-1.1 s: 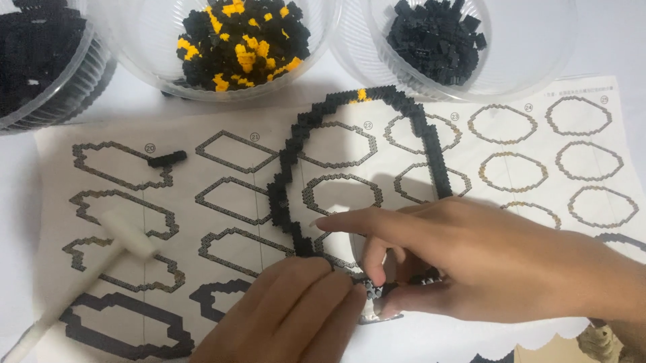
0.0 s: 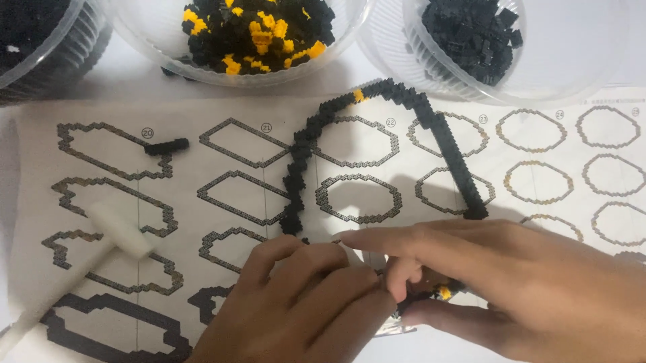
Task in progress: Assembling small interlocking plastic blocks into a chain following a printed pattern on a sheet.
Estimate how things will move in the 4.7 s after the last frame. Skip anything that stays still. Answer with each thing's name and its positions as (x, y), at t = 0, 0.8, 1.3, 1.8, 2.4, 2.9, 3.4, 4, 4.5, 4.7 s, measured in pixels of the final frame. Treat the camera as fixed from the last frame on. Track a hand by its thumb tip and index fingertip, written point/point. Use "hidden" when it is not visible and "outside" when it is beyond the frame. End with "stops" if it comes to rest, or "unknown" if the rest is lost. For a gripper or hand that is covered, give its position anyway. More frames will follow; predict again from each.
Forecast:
black block ring with yellow accents: (382, 194) (381, 197) (377, 200) (358, 200) (357, 206) (360, 205) (366, 204) (371, 199) stops
left hand: (376, 310)/(389, 292) (384, 330)/(380, 316) (374, 336)/(366, 317) (310, 313)/(357, 306) (321, 290)/(337, 330) outside/(368, 343) outside/(372, 343) (374, 334)/(376, 339) (385, 342)/(382, 345) (379, 327)/(373, 343)
right hand: (402, 318)/(342, 235) (404, 324)/(420, 318) (412, 320)/(361, 259) (396, 321)/(376, 297) (384, 323)/(345, 242) (391, 314)/(357, 229) (407, 322)/(354, 230) (410, 323)/(351, 246) (400, 324)/(352, 241) (406, 317)/(401, 290)

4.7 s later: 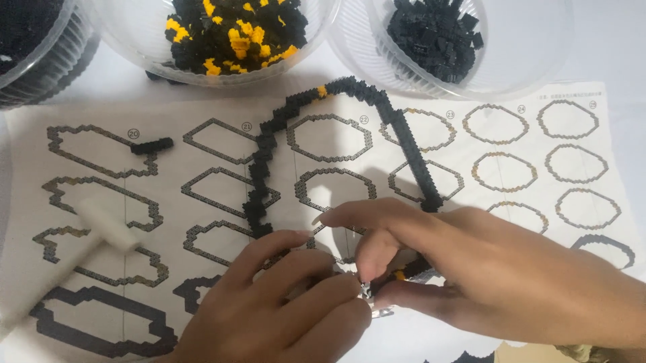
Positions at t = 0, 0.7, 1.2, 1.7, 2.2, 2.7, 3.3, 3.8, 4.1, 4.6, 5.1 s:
black block ring with yellow accents: (342, 187) (342, 187) (342, 187) (340, 190) (338, 193) (337, 191) (335, 190) (334, 187) (330, 182) (303, 184) (302, 186)
left hand: (348, 300)/(344, 316) (344, 298)/(347, 314) (344, 300)/(353, 310) (350, 308)/(340, 329) (354, 325)/(348, 328) (353, 314)/(343, 325) (366, 327)/(347, 331) (356, 330)/(337, 321) (348, 291)/(323, 307) (340, 286)/(307, 319) (339, 303)/(315, 309)
right hand: (379, 296)/(374, 272) (378, 300)/(325, 225) (378, 304)/(323, 224) (381, 306)/(327, 219) (378, 303)/(332, 232) (373, 338)/(319, 233) outside/(312, 241) (367, 310)/(323, 232) (376, 306)/(326, 222) (364, 296)/(326, 220) (370, 296)/(331, 208)

